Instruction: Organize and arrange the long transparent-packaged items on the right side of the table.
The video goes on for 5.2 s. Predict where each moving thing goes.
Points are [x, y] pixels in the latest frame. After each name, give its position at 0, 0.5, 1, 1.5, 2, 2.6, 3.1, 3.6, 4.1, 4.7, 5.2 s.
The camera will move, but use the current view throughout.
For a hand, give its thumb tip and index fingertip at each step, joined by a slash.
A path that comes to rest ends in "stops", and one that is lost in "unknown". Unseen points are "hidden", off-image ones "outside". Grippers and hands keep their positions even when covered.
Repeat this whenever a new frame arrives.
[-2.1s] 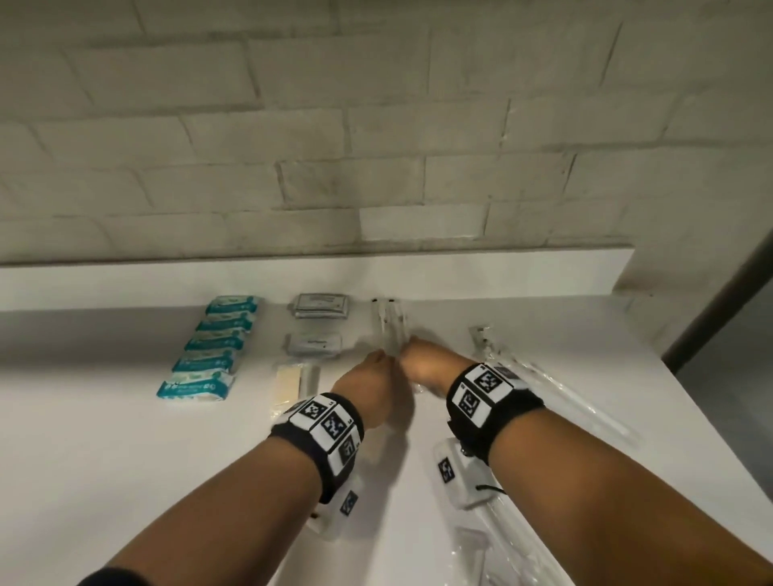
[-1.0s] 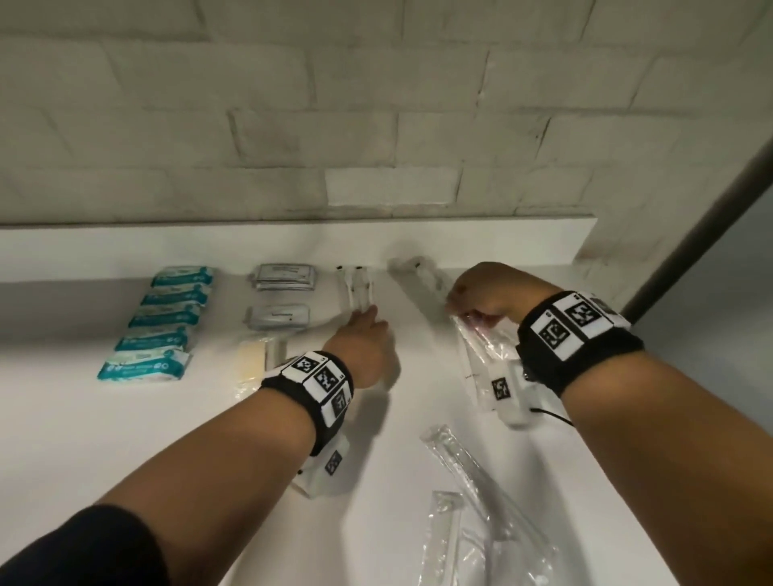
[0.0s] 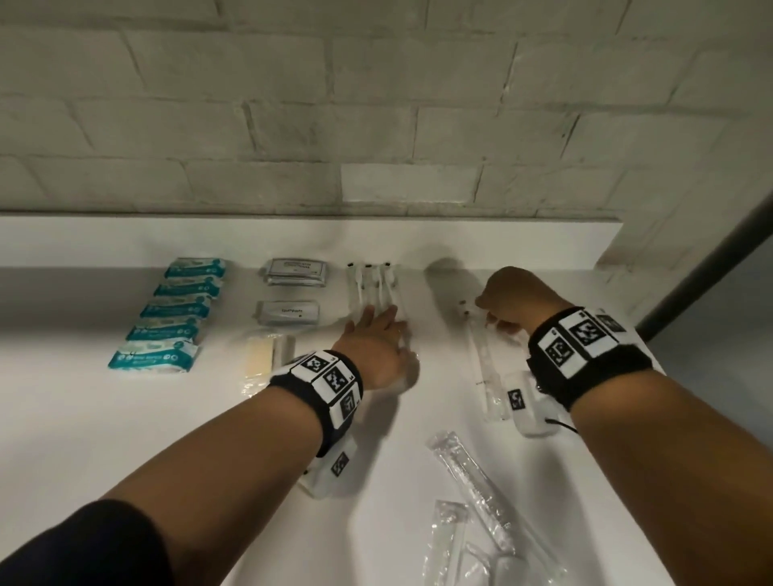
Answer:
toothbrush in clear wrapper: [355, 302] [355, 302] [355, 302] [355, 302] [355, 302] [355, 302] [362, 286] [362, 285] [359, 287] [361, 309] [361, 309]
toothbrush in clear wrapper: [484, 361] [449, 316] [418, 314] [420, 309] [420, 309] [420, 309] [420, 309] [420, 309] [420, 312] [416, 306] [416, 306]
toothbrush in clear wrapper: hidden hidden hidden [504, 332] [478, 313] [438, 313] [438, 316] [436, 315] [438, 313] [437, 304] [437, 304]
comb in clear wrapper: [482, 495] [482, 495] [482, 495] [482, 495] [482, 495] [482, 495] [482, 495] [482, 495] [482, 495] [482, 495] [427, 459]
left hand: [407, 349]/[406, 320] [403, 351]/[406, 319] [399, 356]/[401, 326] [418, 354]/[423, 322] [417, 353]/[422, 322] [424, 351]/[421, 318] [405, 327]/[378, 286] [421, 354]/[407, 296] [417, 369]/[404, 294] [484, 486]/[478, 466] [409, 504]/[384, 516]
right hand: [484, 304]/[488, 314] [428, 314]/[447, 299] [416, 330]/[419, 325] [516, 347]/[522, 329] [475, 309]/[483, 305] [443, 314]/[440, 289] [442, 341]/[438, 290] [437, 346]/[431, 288] [436, 344]/[438, 282] [510, 450]/[504, 441] outside

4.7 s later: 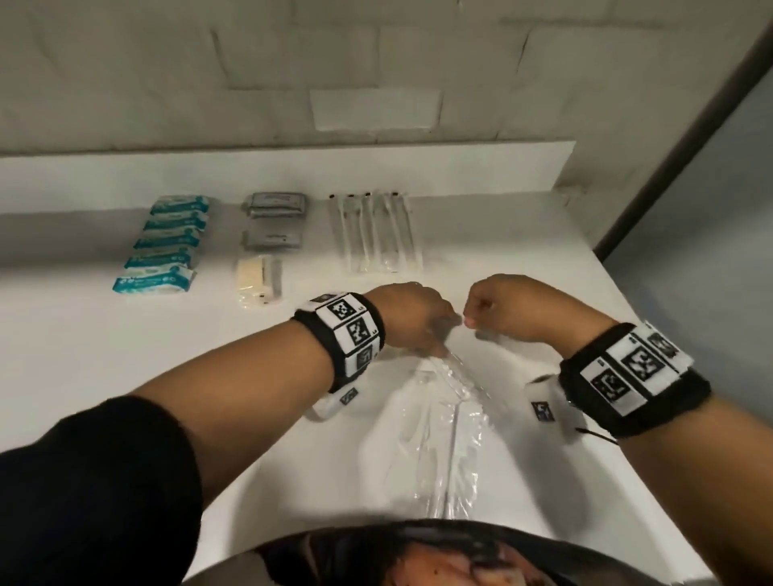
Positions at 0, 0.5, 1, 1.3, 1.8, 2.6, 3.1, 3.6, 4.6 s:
comb in clear wrapper: [460, 378] [403, 348] [370, 349] [362, 348] [361, 376] [391, 360] [474, 258] [473, 213] [443, 208]
comb in clear wrapper: [465, 453] [451, 457] [460, 400] [413, 455] [392, 426] [520, 328] [530, 272] [528, 203] [501, 210]
left hand: [447, 352]/[443, 341] [387, 371]/[366, 375] [352, 382]/[344, 383] [346, 393]/[345, 374] [340, 388]/[328, 409] [398, 386]/[377, 368] [484, 264]/[473, 228] [492, 224]/[485, 229] [462, 245]/[444, 226]
right hand: [467, 323]/[463, 318] [470, 483]/[455, 449] [485, 411]/[484, 399] [432, 482]/[415, 436] [427, 435]/[396, 399] [504, 334]/[505, 300] [512, 280]/[501, 270] [508, 216]/[509, 232] [501, 259]/[482, 230]

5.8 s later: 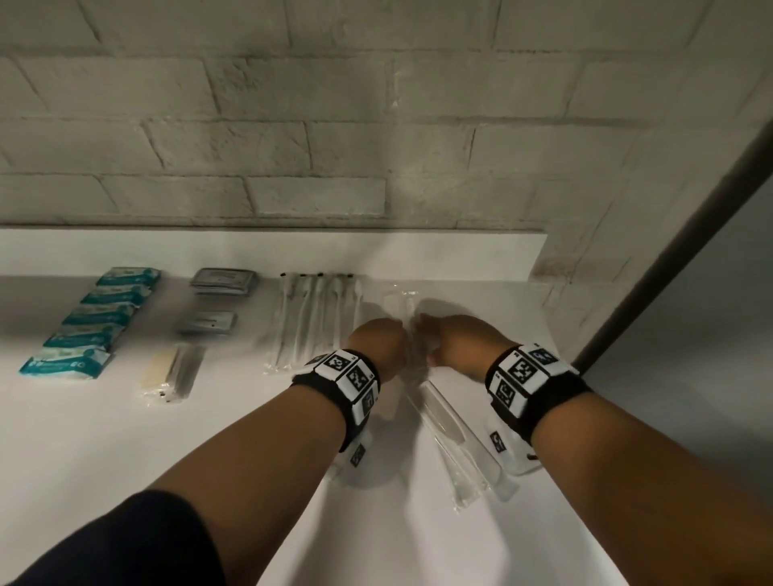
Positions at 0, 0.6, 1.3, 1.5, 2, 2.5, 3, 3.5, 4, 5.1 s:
comb in clear wrapper: [412, 329] [442, 317] stops
comb in clear wrapper: [469, 440] [469, 440] [463, 358] [453, 343] [454, 336] [462, 326] stops
comb in clear wrapper: [451, 437] [451, 437] [451, 437] [451, 437] [451, 437] [456, 428] [497, 363] [467, 330] [480, 327] [480, 327]
comb in clear wrapper: [448, 459] [448, 459] [448, 459] [448, 459] [448, 459] [448, 459] [448, 459] [448, 459] [486, 442] [537, 348]
left hand: [401, 354]/[396, 339] [404, 354]/[397, 339] [421, 351]/[413, 339] [426, 353]/[416, 341] [428, 350]/[417, 334] [426, 354]/[420, 340] [439, 340]/[439, 320] [455, 349]/[441, 334] [453, 349]/[440, 335] [483, 352]/[471, 323]
right hand: [429, 352]/[419, 328] [438, 389]/[470, 394] [470, 375]/[462, 336] [455, 363]/[451, 321] [450, 347]/[453, 312] [433, 428]/[439, 404] [497, 379]/[481, 345] [478, 343]/[468, 319] [432, 424]/[456, 399] [522, 373]/[512, 332]

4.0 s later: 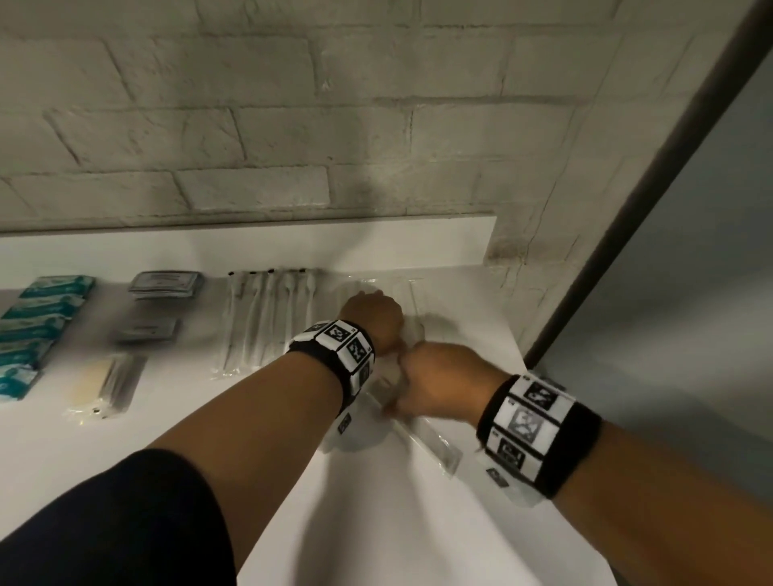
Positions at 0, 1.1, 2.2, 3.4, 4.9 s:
comb in clear wrapper: [419, 312] [419, 312] [419, 312] [427, 298] [427, 302]
comb in clear wrapper: [418, 433] [481, 330] [478, 310] [455, 294] [452, 310]
left hand: [408, 338]/[396, 324] [438, 338]/[426, 310] [411, 323]/[404, 309] [355, 328]/[357, 295] [430, 352]/[432, 319]
right hand: [384, 416]/[409, 388] [476, 356]/[467, 316] [464, 323]/[447, 289] [406, 348]/[397, 315] [475, 345]/[462, 320]

